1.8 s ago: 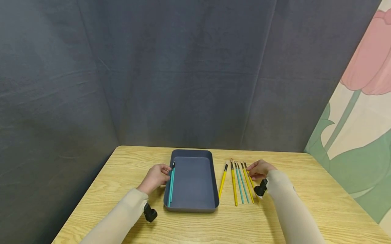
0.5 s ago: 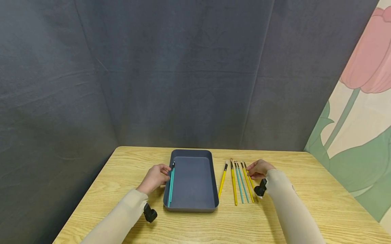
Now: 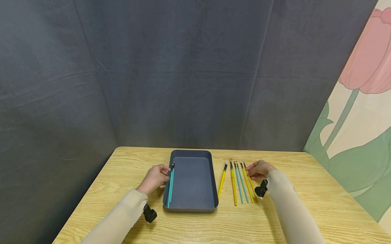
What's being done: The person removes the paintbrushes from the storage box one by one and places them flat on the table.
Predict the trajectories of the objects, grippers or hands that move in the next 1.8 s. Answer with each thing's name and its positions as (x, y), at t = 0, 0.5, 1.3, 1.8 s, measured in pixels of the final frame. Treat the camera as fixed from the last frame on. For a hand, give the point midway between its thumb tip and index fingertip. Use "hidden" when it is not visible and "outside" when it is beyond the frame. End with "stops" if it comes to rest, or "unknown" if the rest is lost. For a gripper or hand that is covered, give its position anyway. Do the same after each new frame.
right hand: (251, 173) (249, 166) (220, 152) (193, 158)

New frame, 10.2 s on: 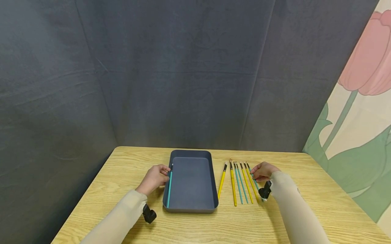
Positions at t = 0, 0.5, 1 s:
right hand: (256, 177) (257, 177) (247, 162)

